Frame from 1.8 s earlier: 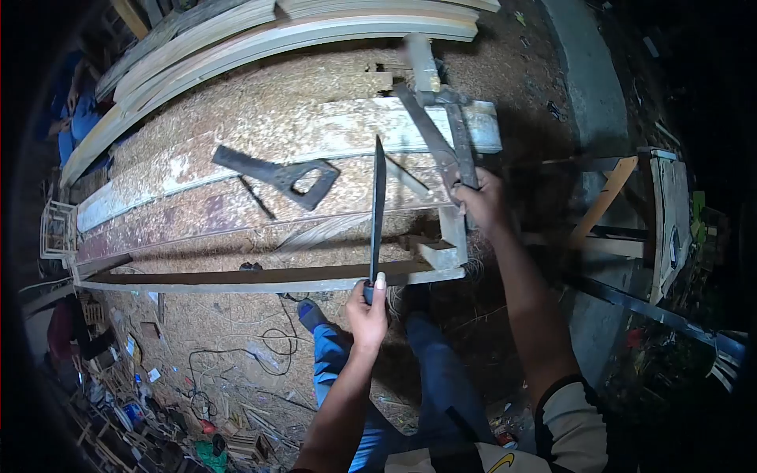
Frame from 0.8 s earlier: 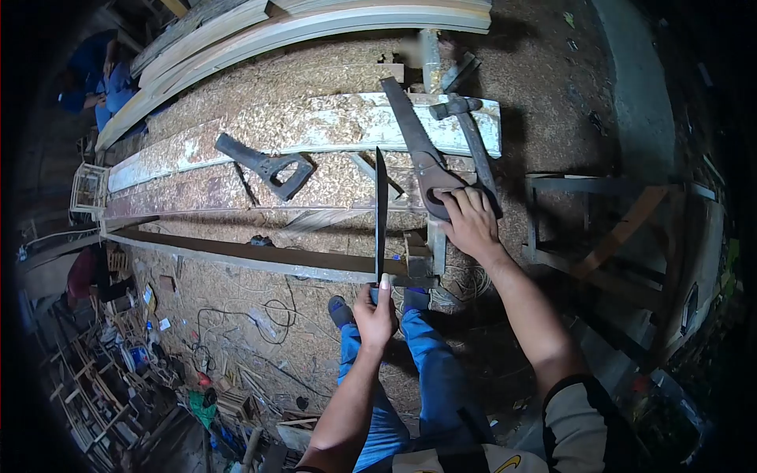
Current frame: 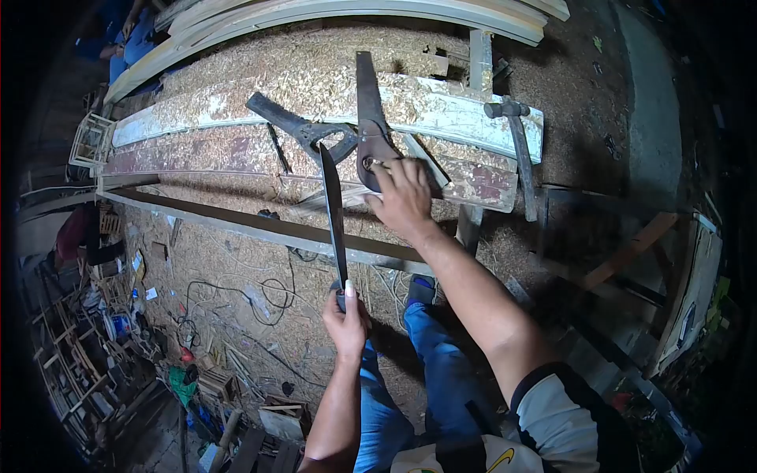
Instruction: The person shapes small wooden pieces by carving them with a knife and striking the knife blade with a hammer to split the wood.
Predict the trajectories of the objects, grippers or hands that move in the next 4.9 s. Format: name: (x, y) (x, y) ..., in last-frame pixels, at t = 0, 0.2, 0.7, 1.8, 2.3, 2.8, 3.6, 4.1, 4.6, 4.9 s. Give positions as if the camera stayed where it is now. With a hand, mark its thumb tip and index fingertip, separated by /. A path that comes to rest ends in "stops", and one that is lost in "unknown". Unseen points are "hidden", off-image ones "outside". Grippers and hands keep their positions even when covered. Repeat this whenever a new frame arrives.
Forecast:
machete with black handle: (335, 225) (342, 227) (362, 237) (402, 299) (443, 300) (444, 291) (445, 299) (449, 302) (445, 300) (437, 295)
short wooden stick: (426, 161) (417, 149) (449, 173) (462, 262) (463, 270) (463, 271) (465, 274) (463, 274) (469, 282) (463, 280)
left hand: (350, 286)/(354, 301) (354, 287)/(357, 304) (372, 300)/(374, 316) (393, 353)/(389, 366) (419, 347)/(404, 356) (418, 336)/(400, 346) (421, 337)/(396, 341) (423, 341)/(397, 344) (416, 337)/(389, 341) (411, 334)/(387, 339)
right hand: (374, 190)/(382, 166) (413, 164)/(426, 149) (453, 175)/(450, 173) (454, 269)/(466, 260) (454, 272)/(461, 266) (454, 273)/(460, 267) (456, 274)/(462, 271) (456, 275)/(462, 271) (468, 286)/(475, 270) (533, 224)/(542, 218)

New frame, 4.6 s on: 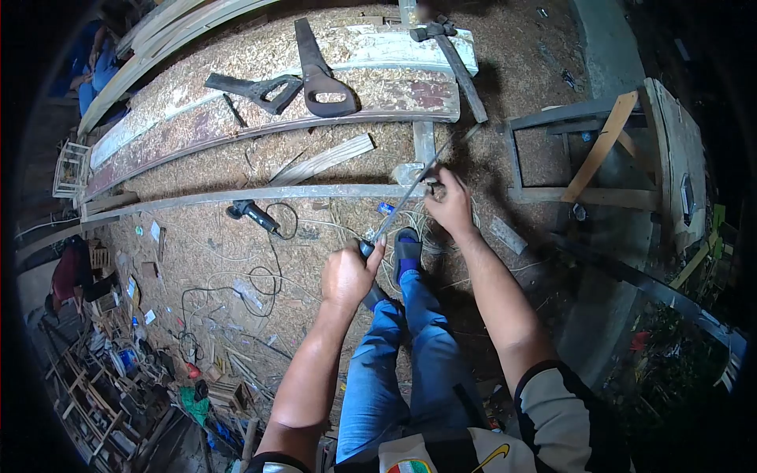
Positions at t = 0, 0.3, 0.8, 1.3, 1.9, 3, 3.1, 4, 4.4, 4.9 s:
machete with black handle: (405, 199) (394, 194) (420, 188) (406, 195) (391, 202) (408, 199) (406, 199) (397, 196) stops
ball-peen hammer: (457, 63) (457, 63) (451, 54) (514, 65) (466, 188) (474, 192) (473, 191) (480, 200) (466, 194) (487, 195)
short wooden stick: (431, 186) (418, 175) (425, 168) (423, 167) (411, 178) hidden hidden (414, 177) stops
right hand: (430, 188)/(431, 169) (475, 107)/(485, 104) (458, 77)/(468, 74) (509, 112)/(516, 110) (488, 234)/(495, 204) (495, 240)/(502, 212) (493, 240)/(501, 211) (491, 248)/(503, 215) (487, 245)/(494, 213) (495, 248)/(511, 214)

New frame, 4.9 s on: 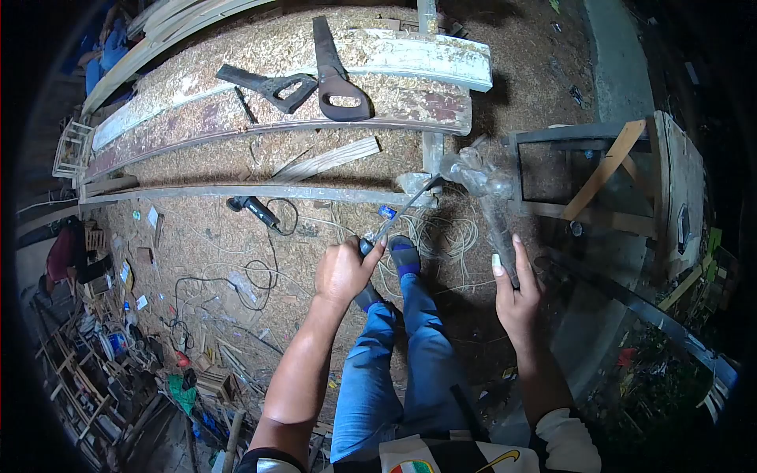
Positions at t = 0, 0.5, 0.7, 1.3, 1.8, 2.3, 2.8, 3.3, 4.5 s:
machete with black handle: (405, 207) (403, 207) (403, 207) (397, 207) (403, 205) (405, 207) (410, 210) (413, 237) (406, 216)
ball-peen hammer: (494, 215) (470, 211) (487, 208) (486, 204) (477, 201) (483, 194) (483, 155) (424, 73) (424, 77)
short wooden stick: (423, 190) (422, 190) (423, 191) (417, 190) (423, 189) (420, 192) (423, 189) (432, 203) (408, 195)
left hand: (382, 243)/(356, 256) (379, 242)/(354, 254) (378, 241)/(353, 252) (374, 241)/(348, 253) (382, 236)/(358, 246) (383, 239)/(359, 252) (384, 248)/(360, 257) (393, 267)/(372, 264) (393, 251)/(403, 273)
right hand: (498, 267)/(516, 237) (484, 258)/(495, 231) (493, 261)/(508, 233) (492, 258)/(506, 229) (487, 250)/(498, 221) (487, 240)/(499, 214) (486, 195)/(497, 173) (459, 100)/(452, 80) (412, 262)/(423, 264)

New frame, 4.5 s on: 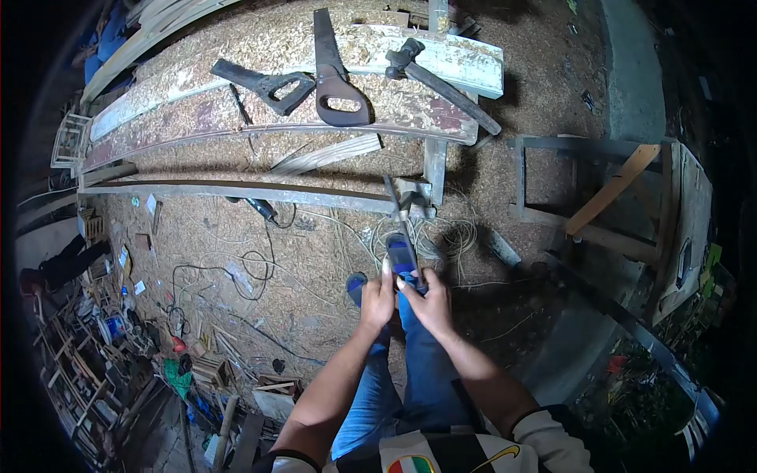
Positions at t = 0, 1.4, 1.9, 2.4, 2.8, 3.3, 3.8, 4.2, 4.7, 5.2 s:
machete with black handle: (402, 231) (395, 249) (333, 299) (273, 387) (266, 426) (248, 423) (213, 397) (199, 399) (189, 398) (188, 398)
short wooden stick: (406, 208) (370, 240) (302, 304) (260, 397) (264, 433) (245, 435) (210, 406) (195, 408) (188, 404) (186, 401)
left hand: (387, 266)/(396, 285) (368, 220)/(377, 236) (313, 316)/(317, 316) (261, 398)/(267, 396) (266, 434)/(268, 433) (247, 436)/(251, 438) (210, 407)/(214, 410) (194, 407)/(198, 410) (189, 405)/(190, 404) (186, 403)/(189, 401)
right hand: (405, 279)/(416, 281) (423, 275)/(437, 268) (370, 307)/(373, 294) (280, 384)/(274, 379) (262, 421)/(259, 419) (242, 420)/(239, 414) (207, 392)/(205, 388) (193, 395)/(192, 391) (185, 394)/(184, 391) (186, 399)/(186, 396)

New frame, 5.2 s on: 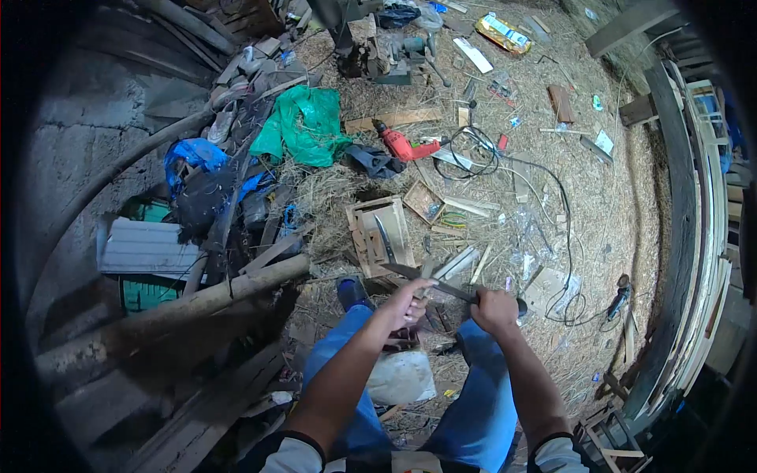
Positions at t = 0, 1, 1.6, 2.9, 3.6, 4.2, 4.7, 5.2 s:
machete with black handle: (450, 290) (465, 237) (473, 280) (466, 309) (490, 305) (454, 311) (444, 299) (436, 295)
short wooden stick: (425, 277) (447, 236) (459, 290) (444, 311) (471, 297) (439, 303) (417, 301) (421, 306)
left hand: (427, 283)/(434, 288) (448, 239)/(449, 245) (461, 301)/(459, 299) (429, 314)/(438, 319) (452, 288)/(450, 288) (433, 300)/(450, 297) (406, 300)/(425, 297) (412, 304)/(432, 303)
right hand: (476, 305)/(481, 300) (493, 252)/(497, 248) (497, 294)/(502, 289) (451, 327)/(457, 323) (483, 309)/(477, 311) (451, 324)/(446, 325) (449, 327)/(459, 318) (455, 322)/(465, 317)

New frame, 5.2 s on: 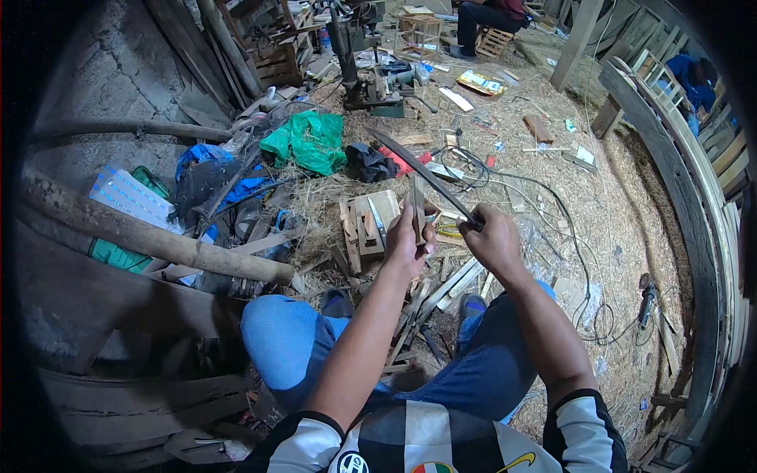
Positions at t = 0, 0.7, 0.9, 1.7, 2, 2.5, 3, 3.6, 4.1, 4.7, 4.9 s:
machete with black handle: (433, 183) (419, 225) (417, 229) (495, 160) (445, 201) (411, 223) (408, 232) (462, 236) (463, 245) (443, 253) (451, 262)
short wooden stick: (418, 209) (426, 211) (425, 213) (401, 261) (401, 266) (368, 267) (356, 271) (384, 287) (375, 292) (325, 245) (317, 233)
left hand: (406, 200)/(431, 207) (410, 207)/(435, 227) (409, 211)/(432, 235) (391, 259)/(409, 283) (394, 260)/(415, 267) (366, 269)/(382, 276) (354, 274)/(368, 278) (382, 292)/(387, 295) (377, 299)/(373, 293) (319, 250)/(323, 247) (314, 240)/(315, 237)
right hand: (465, 227)/(476, 223) (462, 241)/(469, 231) (462, 240)/(467, 230) (515, 204)/(519, 202) (478, 229)/(485, 225) (423, 265)/(437, 274) (419, 267)/(430, 277) (451, 270)/(457, 268) (457, 276)/(463, 273) (440, 280)/(450, 282) (442, 287)/(452, 288)

